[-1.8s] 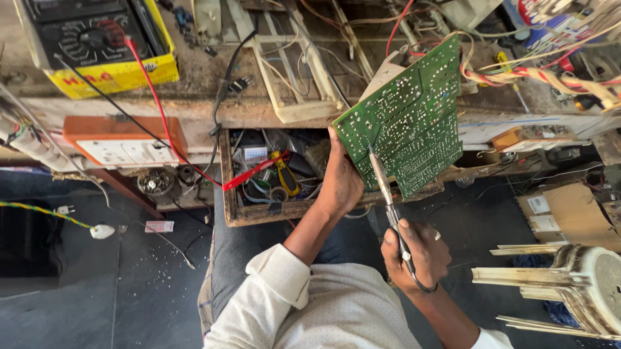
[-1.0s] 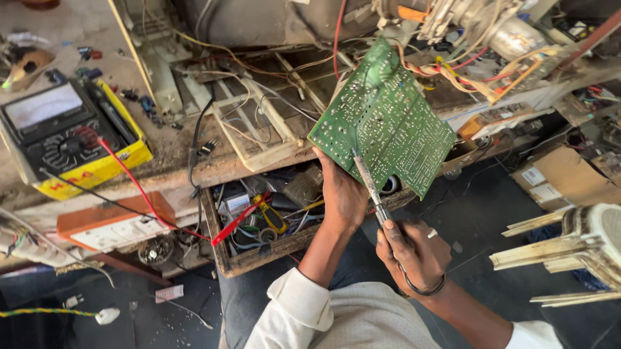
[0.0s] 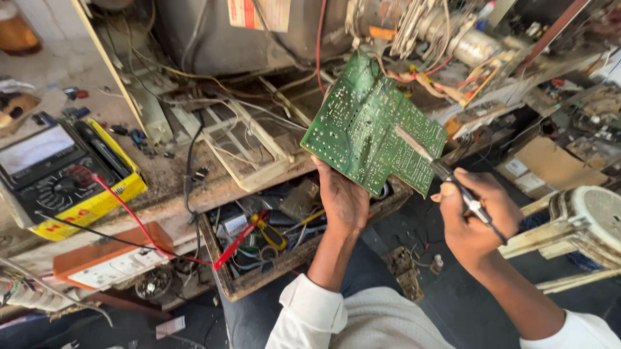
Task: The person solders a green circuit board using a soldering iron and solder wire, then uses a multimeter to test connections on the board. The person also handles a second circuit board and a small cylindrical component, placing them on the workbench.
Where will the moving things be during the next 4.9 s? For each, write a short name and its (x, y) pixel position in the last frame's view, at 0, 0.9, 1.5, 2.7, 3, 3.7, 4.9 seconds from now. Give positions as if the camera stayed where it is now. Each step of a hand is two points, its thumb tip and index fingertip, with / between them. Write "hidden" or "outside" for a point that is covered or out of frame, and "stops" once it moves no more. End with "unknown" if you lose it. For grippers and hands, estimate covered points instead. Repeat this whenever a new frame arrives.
large green circuit board: (374, 128) (302, 186) (325, 192) stops
soldering iron: (441, 171) (409, 199) (386, 218) (352, 241) (316, 240) (307, 244) (317, 244)
left hand: (314, 162)/(337, 132) (253, 225)/(255, 204) (355, 264)/(357, 257) (358, 250)/(354, 249) (338, 243)/(334, 237) (316, 258)/(308, 247) (327, 255)/(311, 249)
right hand: (450, 183)/(462, 172) (435, 208)/(432, 199) (415, 231)/(411, 225) (392, 242)/(375, 233) (353, 253)/(334, 254) (328, 276)/(326, 261) (348, 265)/(335, 254)

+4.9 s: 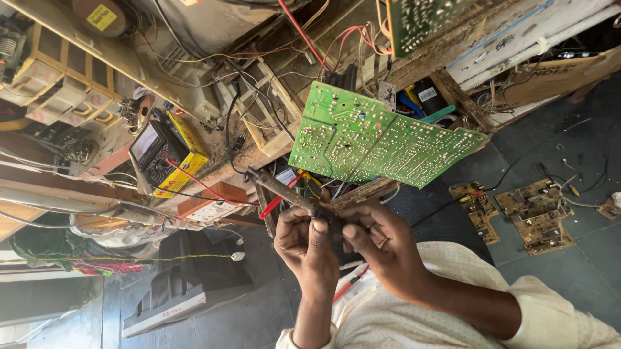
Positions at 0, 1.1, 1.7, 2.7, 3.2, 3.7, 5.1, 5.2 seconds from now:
soldering iron: (316, 209) (359, 183) (402, 184) (555, 149) (559, 114) (574, 120) (563, 145) (566, 145)
left hand: (320, 224)/(313, 213) (362, 200)/(353, 192) (408, 204)/(394, 192) (550, 170)/(554, 152) (559, 132)/(554, 111) (569, 144)/(573, 112) (550, 169)/(533, 152) (552, 172)/(536, 155)
right hand: (346, 234)/(341, 218) (384, 210)/(381, 194) (420, 209)/(431, 186) (553, 176)/(589, 154) outside outside (572, 157)/(560, 141) (570, 159)/(560, 144)

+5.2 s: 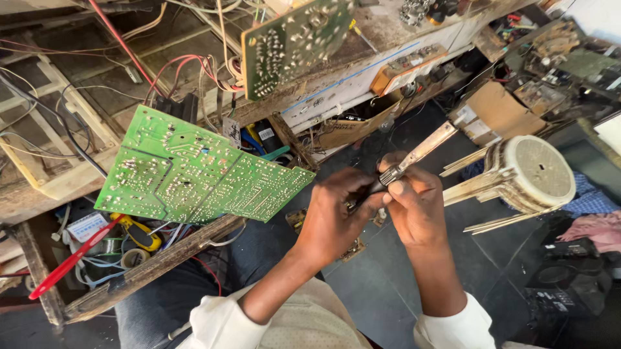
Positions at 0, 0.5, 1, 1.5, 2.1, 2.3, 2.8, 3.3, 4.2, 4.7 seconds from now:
soldering iron: (392, 174) (426, 161) (472, 116) (470, 119) (465, 124) (463, 126) (472, 130) (455, 128) (395, 135) (408, 127)
left hand: (387, 198)/(375, 183) (418, 197)/(408, 180) (472, 163)/(441, 153) (462, 150)/(439, 139) (456, 166)/(458, 141) (458, 167)/(456, 147) (471, 169)/(464, 153) (447, 163)/(432, 152) (400, 160)/(381, 160) (419, 155)/(407, 158)
right hand: (395, 185)/(386, 171) (430, 177)/(418, 154) (470, 142)/(459, 116) (466, 138)/(459, 109) (458, 145)/(465, 120) (458, 148)/(454, 123) (483, 151)/(444, 121) (462, 148)/(440, 115) (400, 167)/(383, 143) (400, 172)/(393, 144)

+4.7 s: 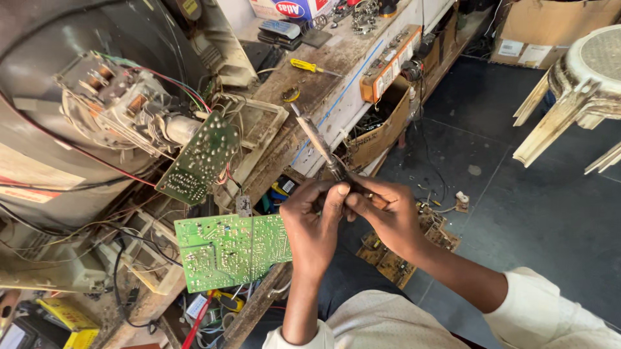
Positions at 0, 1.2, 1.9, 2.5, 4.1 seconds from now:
large green circuit board: (233, 249) (233, 249) (233, 249) (233, 249) (208, 257)
soldering iron: (336, 167) (351, 176) (412, 92) (413, 69) hidden
left hand: (345, 186)/(342, 191) (359, 183)/(356, 189) (337, 276)/(333, 261) (263, 334)/(259, 325) (200, 320)/(183, 302)
right hand: (352, 200)/(343, 180) (374, 204)/(357, 194) (408, 108)/(403, 107) (407, 75)/(405, 72) unknown

